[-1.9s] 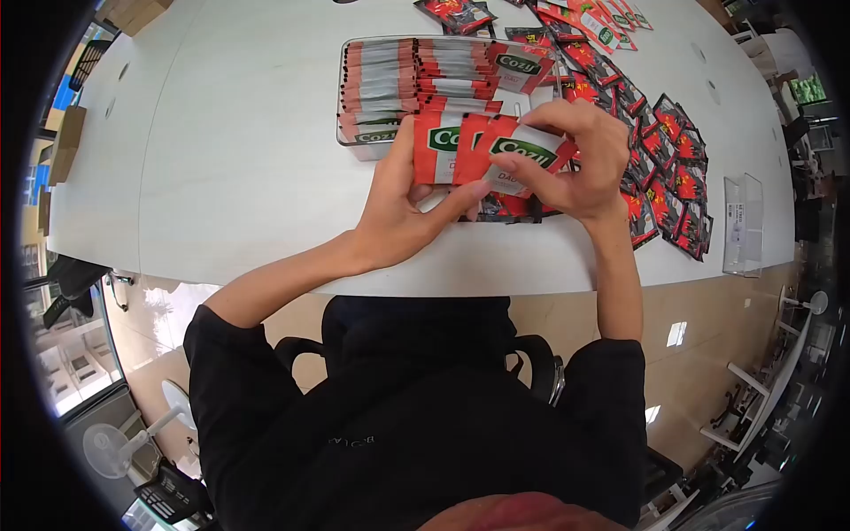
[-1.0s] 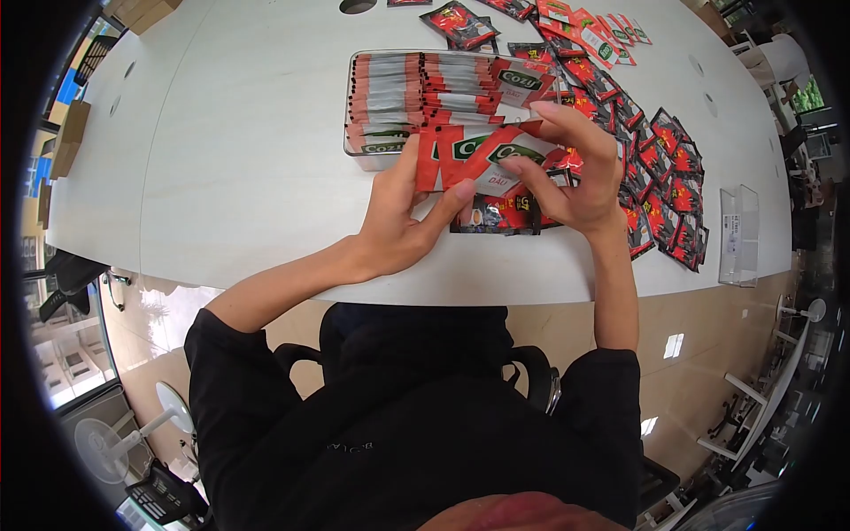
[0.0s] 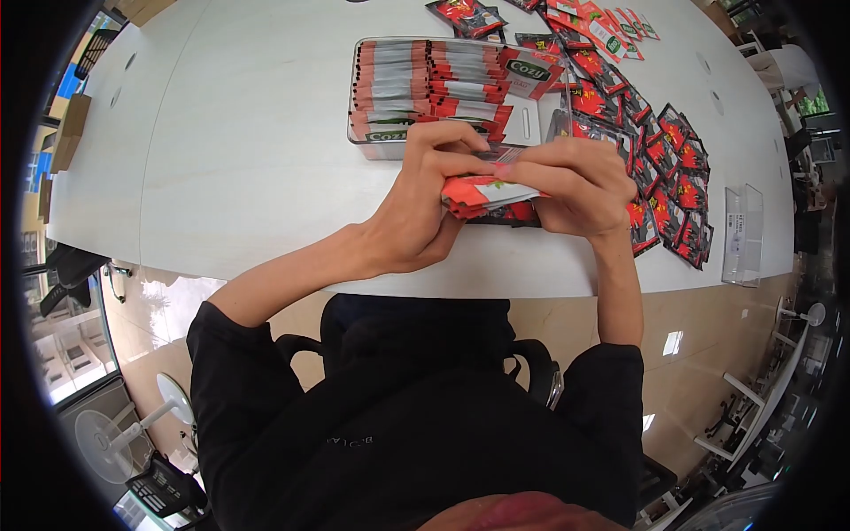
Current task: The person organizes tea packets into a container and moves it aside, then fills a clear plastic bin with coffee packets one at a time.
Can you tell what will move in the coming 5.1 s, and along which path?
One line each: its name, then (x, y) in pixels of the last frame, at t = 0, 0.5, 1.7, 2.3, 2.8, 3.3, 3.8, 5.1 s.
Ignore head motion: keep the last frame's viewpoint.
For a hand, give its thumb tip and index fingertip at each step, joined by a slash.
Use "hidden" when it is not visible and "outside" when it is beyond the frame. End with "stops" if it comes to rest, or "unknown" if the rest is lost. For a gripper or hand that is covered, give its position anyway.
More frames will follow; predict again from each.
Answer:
stack of red Cozy tea packets: (491, 194) (552, 107) (536, 60) (536, 82) (528, 87) stops
left hand: (459, 194)/(492, 161) (510, 120)/(527, 82) (491, 24)/(497, 17) (499, 38)/(497, 32) (498, 31)/(499, 17) outside outside outside
right hand: (522, 177)/(503, 165) (581, 110)/(583, 101) (572, 79)/(589, 40) (571, 74)/(580, 40) (563, 82)/(559, 55) (607, 110)/(567, 49) (633, 47)/(630, 40) (597, 52)/(649, 17)

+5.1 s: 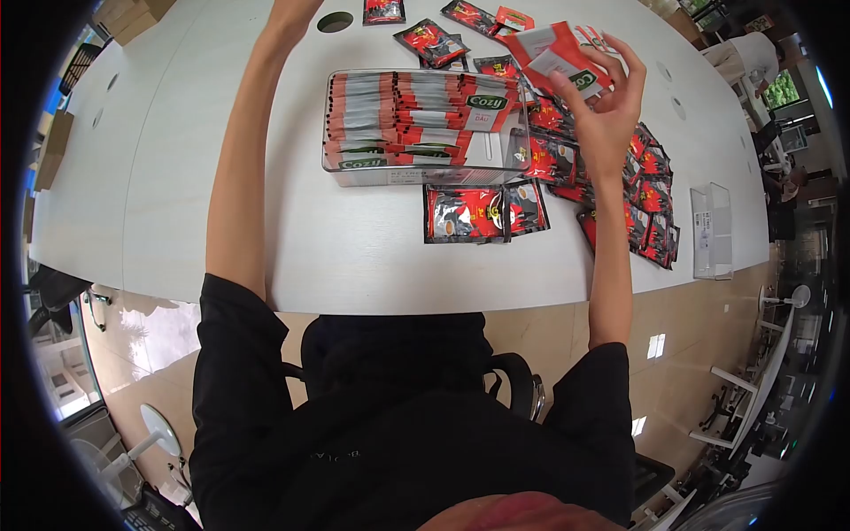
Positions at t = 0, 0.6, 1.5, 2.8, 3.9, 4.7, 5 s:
small bunch of red Cozy tea packets: (558, 62) (544, 104) (529, 89) (506, 97) (495, 127) hidden hidden
left hand: outside (536, 140)/(545, 83) (512, 84)/(513, 50) (476, 86)/(484, 72) (481, 91)/(524, 34) (471, 96)/(517, 47) (497, 97)/(528, 39)
right hand: (551, 74)/(601, 35) (521, 119)/(582, 89) (550, 92)/(565, 75) (535, 96)/(542, 71) (554, 86)/(559, 68) (620, 79)/(632, 67) (626, 73)/(626, 64)

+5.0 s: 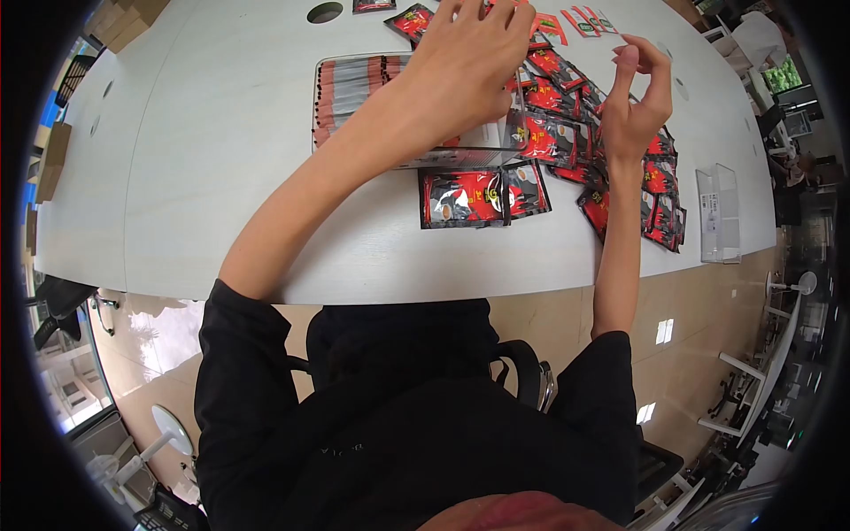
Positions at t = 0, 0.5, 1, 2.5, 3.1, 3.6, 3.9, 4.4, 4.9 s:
red Cozy tea packet: hidden (544, 25) (544, 25) (520, 19) (532, 25) (490, 75) (484, 105) stops
red Cozy tea packet: hidden (519, 15) (519, 15) (519, 15) hidden hidden hidden (487, 13) (515, 21)
left hand: (491, 78)/(519, 17) (484, 17)/outside outside outside (493, 21)/outside (484, 61)/(473, 38) (484, 52)/(476, 26) outside (482, 16)/outside
right hand: (623, 49)/(623, 39) (576, 44)/(571, 36) (556, 41)/(547, 35) (535, 46)/(526, 31) (552, 29)/(553, 8) (519, 60)/(523, 39) (529, 56)/(530, 44) (499, 32)/(497, 31) (539, 33)/(541, 24)

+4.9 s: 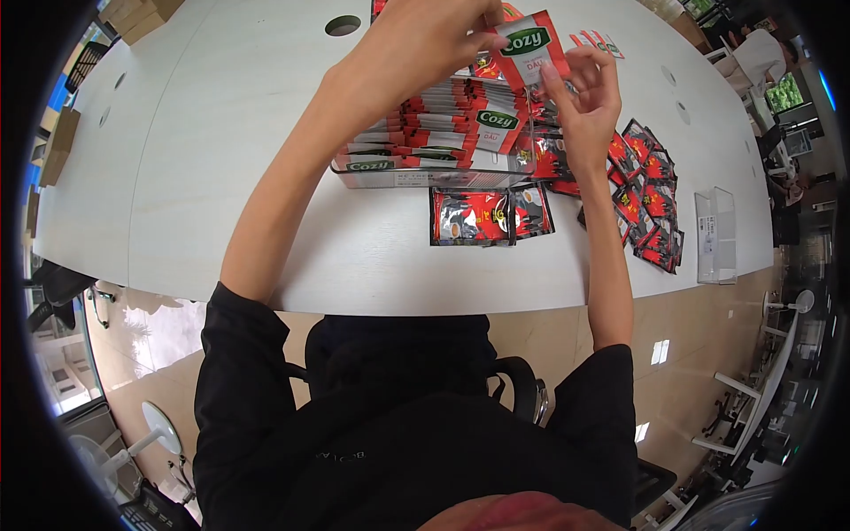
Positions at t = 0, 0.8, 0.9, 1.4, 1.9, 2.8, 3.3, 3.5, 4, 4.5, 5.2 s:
red Cozy tea packet: (530, 49) (506, 100) (495, 119) (498, 124) (495, 136) (495, 136) (495, 136) (495, 136) (495, 136) hidden hidden
red Cozy tea packet: (506, 15) (506, 15) (506, 15) (506, 15) (506, 15) (508, 10) (552, 23) (543, 58) (530, 100) (513, 104) (498, 138)
left hand: (499, 42)/(488, 21) (508, 77)/(499, 48) (508, 79)/(500, 47) (500, 95)/(507, 79) (494, 98)/(514, 67) outside (477, 2)/outside (520, 66)/(514, 9) (496, 99)/(502, 63) (488, 93)/(503, 66) (489, 96)/(497, 69)
right hand: (551, 60)/(553, 52) (544, 70)/(541, 64) (557, 62)/(545, 61) (575, 59)/(553, 60) (580, 58)/(561, 59) (503, 28)/(507, 23) (564, 46)/(566, 35) (547, 76)/(562, 58) (530, 108)/(541, 79) (515, 114)/(528, 70) (512, 153)/(530, 66)

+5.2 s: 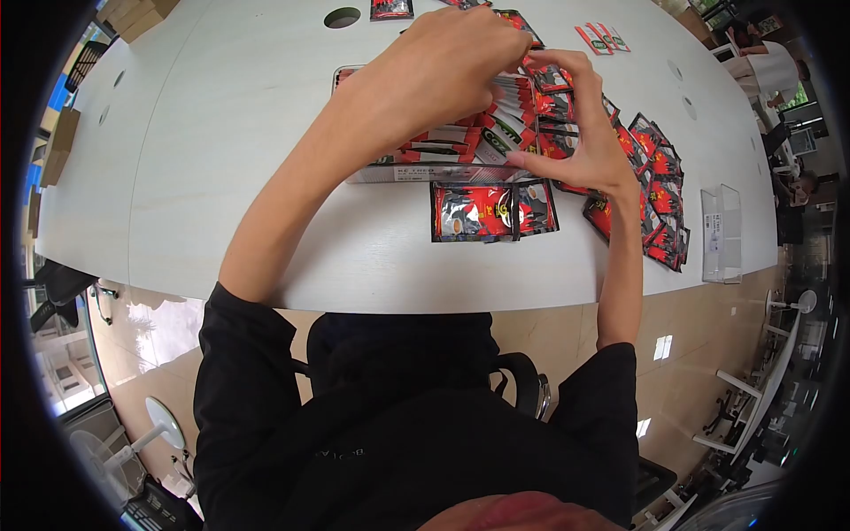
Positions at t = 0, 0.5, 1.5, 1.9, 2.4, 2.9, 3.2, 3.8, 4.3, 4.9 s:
red Cozy tea packet: (592, 41) (592, 41) (592, 44) (592, 60) (600, 50) (549, 94) (518, 121) (504, 140) stops
left hand: (493, 89)/(502, 61) (515, 44)/(494, 17) (498, 21)/outside (507, 26)/outside (501, 26)/outside (519, 82)/(528, 36) (497, 89)/(528, 35) (505, 75)/(522, 31) (511, 58)/(513, 17) (514, 59)/(511, 17)
right hand: (517, 148)/(535, 59) (509, 142)/(509, 60) (599, 52)/(592, 54) (595, 57)/(603, 64) (597, 56)/(616, 47) (554, 84)/(597, 41) (518, 109)/(554, 63) (512, 144)/(547, 49) (513, 142)/(524, 63) (578, 56)/(569, 41)

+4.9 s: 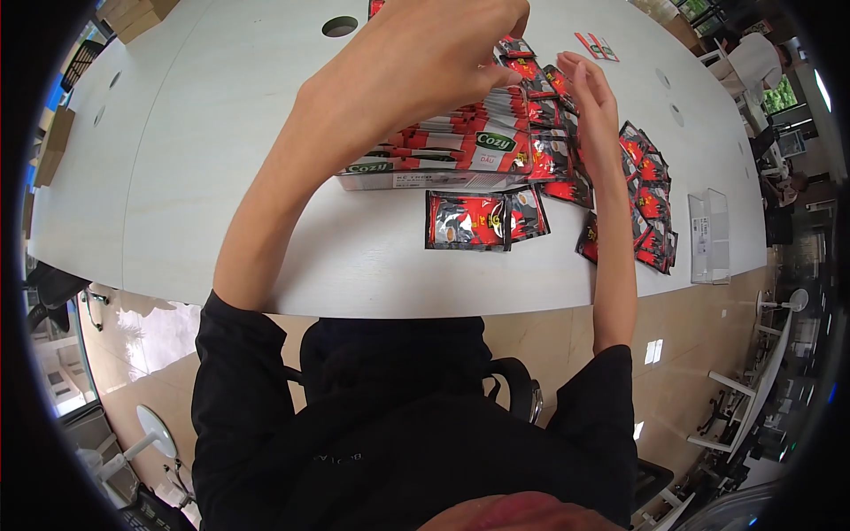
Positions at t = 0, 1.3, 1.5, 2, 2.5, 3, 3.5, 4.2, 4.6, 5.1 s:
red Cozy tea packet: (606, 48) (605, 47) (605, 47) (609, 52) (612, 55) (612, 57) (613, 58) (603, 66) (601, 61) (543, 102)
left hand: (511, 72)/(509, 32) (512, 40)/outside (509, 35)/outside (508, 38)/outside (498, 39)/outside (511, 41)/outside (498, 40)/outside (494, 38)/outside (509, 33)/outside (492, 101)/(519, 55)
right hand: (570, 68)/(561, 53) (592, 56)/(595, 54) (593, 58)/(596, 57) (600, 59)/(600, 62) (604, 68)/(602, 66) (594, 63)/(598, 61) (593, 61)/(599, 59) (598, 58)/(605, 61) (594, 61)/(615, 54) (557, 104)/(544, 74)

